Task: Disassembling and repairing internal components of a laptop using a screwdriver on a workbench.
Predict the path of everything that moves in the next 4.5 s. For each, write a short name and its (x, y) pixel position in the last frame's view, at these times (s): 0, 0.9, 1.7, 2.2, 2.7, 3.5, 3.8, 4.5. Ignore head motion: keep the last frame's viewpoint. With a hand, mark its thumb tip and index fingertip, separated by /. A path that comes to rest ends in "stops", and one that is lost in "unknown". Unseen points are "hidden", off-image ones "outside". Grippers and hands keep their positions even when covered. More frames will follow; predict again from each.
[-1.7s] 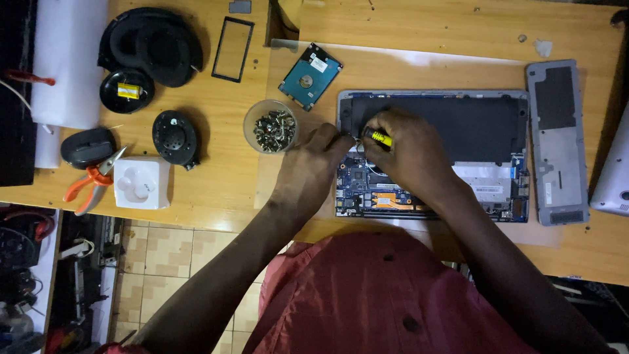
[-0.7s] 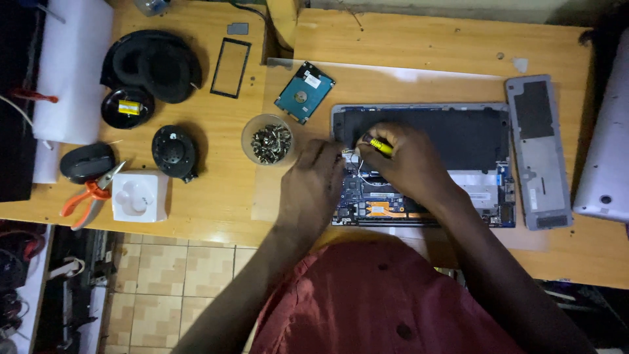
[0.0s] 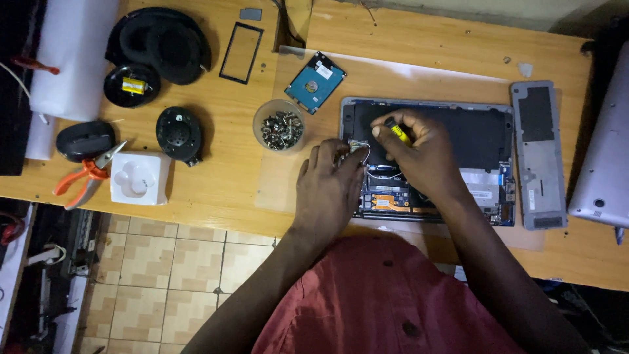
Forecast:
yellow and black screwdriver: (398, 131) (396, 136) (390, 143) (386, 142) stops
left hand: (363, 168)/(365, 152) (357, 152)/(361, 144) (360, 140)/(359, 139) (356, 145)/(353, 144) (350, 143)/(356, 138) (356, 139)/(353, 135) (360, 140)/(356, 137) (345, 154)/(341, 141)
right hand: (376, 131)/(374, 122) (381, 134)/(380, 122) (369, 141)/(372, 136) (369, 139)/(375, 133) (370, 137)/(379, 134) (368, 141)/(373, 134) stops

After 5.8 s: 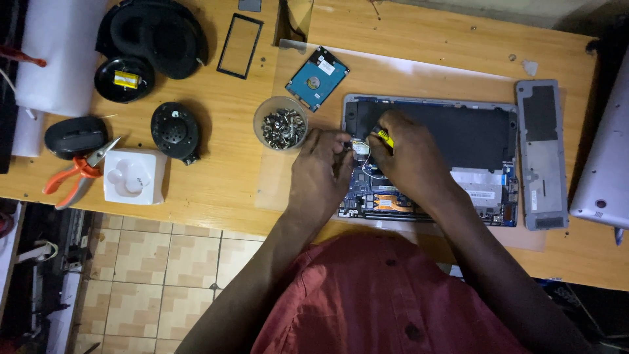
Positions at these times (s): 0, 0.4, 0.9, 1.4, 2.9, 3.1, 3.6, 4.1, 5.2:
yellow and black screwdriver: (384, 138) (384, 138) (384, 139) (385, 139) (393, 169) (401, 165) hidden hidden hidden
thin white antenna wire: (366, 168) (366, 168) (366, 168) (366, 168) (371, 166) (373, 166) (369, 163) hidden (416, 157)
left hand: (350, 154)/(347, 141) (349, 157)/(364, 148) (350, 155)/(367, 145) (348, 156)/(362, 146) (371, 144)/(365, 134) (371, 142)/(363, 137) (364, 137)/(359, 134) (366, 133)/(358, 132) (371, 138)/(365, 136)
right hand: (372, 136)/(377, 129) (372, 136)/(376, 129) (374, 139)/(376, 131) (373, 139)/(377, 128) (381, 167)/(384, 158) (386, 159)/(385, 149) (372, 175)/(372, 162) (371, 194)/(364, 166) (385, 197)/(378, 180)

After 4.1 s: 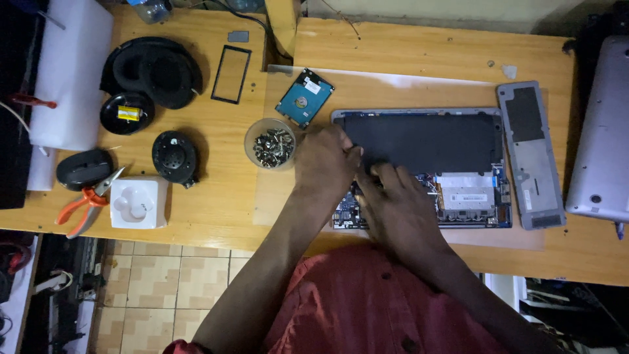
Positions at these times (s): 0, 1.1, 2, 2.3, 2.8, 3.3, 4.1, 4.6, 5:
yellow and black screwdriver: hidden hidden (398, 184) (396, 187) (375, 184) (380, 186) (388, 189) (397, 186) (399, 178)
thin white antenna wire: hidden (403, 167) (375, 176) (371, 175) hidden hidden (364, 175) (366, 177) (370, 175)
left hand: (355, 147)/(347, 147) (359, 152)/(353, 150) (343, 162)/(348, 147) (344, 168)/(354, 158) (359, 149)/(352, 147) (360, 147)/(351, 148) (359, 153)/(348, 150) (359, 166)/(360, 165) (360, 172)/(361, 166)
right hand: (364, 205)/(355, 178) (376, 207)/(369, 192) (383, 192)/(390, 166) (380, 189)/(384, 176) (356, 184)/(362, 172) (365, 189)/(360, 173) (371, 189)/(377, 177) (382, 185)/(386, 179) (381, 175)/(385, 171)

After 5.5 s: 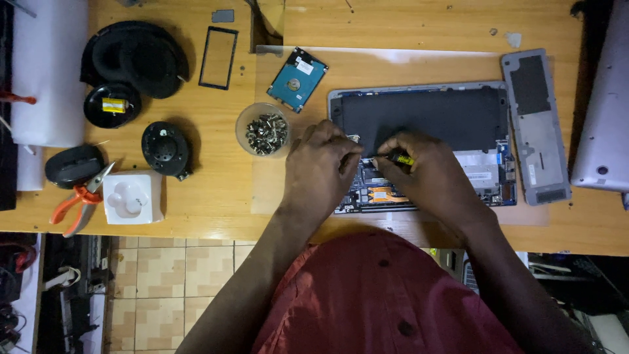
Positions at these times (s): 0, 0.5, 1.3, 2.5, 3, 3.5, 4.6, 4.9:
left hand: (355, 156)/(359, 150) (359, 170)/(359, 151) (350, 162)/(358, 152) (363, 153)/(360, 149) (363, 154)/(358, 152) (362, 154)/(361, 148) (364, 142)/(359, 148) (364, 147)/(358, 149)

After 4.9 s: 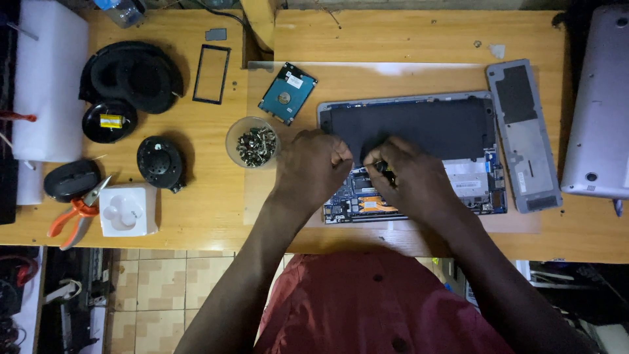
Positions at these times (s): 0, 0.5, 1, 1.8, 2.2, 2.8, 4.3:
yellow and black screwdriver: (385, 171) (375, 170) (381, 174) hidden hidden hidden (378, 142)
left hand: (352, 158)/(346, 159) (353, 167)/(347, 160) (352, 159)/(348, 157) (349, 163)/(346, 161) (346, 172)/(345, 163) (344, 175)/(343, 159) (340, 204)/(344, 170)
right hand: (372, 175)/(372, 160) (367, 170)/(373, 159) (367, 175)/(372, 164) (370, 175)/(368, 168) (371, 179)/(363, 170) (364, 179)/(357, 173) (369, 141)/(370, 146)

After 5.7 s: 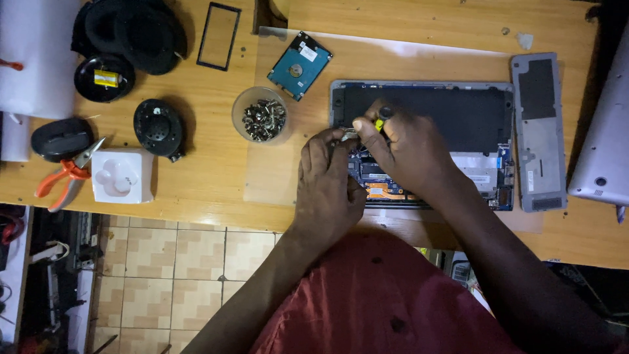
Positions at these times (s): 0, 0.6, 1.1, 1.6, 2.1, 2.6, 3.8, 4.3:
yellow and black screwdriver: (379, 122) (456, 131) (395, 146) (388, 147) (391, 149) (396, 144) stops
thin white antenna wire: hidden (386, 145) (371, 151) (368, 151) (367, 153) (370, 149) stops
left hand: (350, 186)/(354, 142) (353, 180)/(363, 148) (357, 150)/(359, 148) (360, 146)/(363, 139) (361, 143)/(361, 139) (361, 146)/(361, 137) (371, 145)/(362, 134) (366, 150)/(359, 141)
right hand: (359, 118)/(365, 124) (446, 116)/(431, 133) (384, 153)/(393, 139) (383, 154)/(389, 141) (383, 156)/(389, 145) (387, 154)/(392, 139) stops

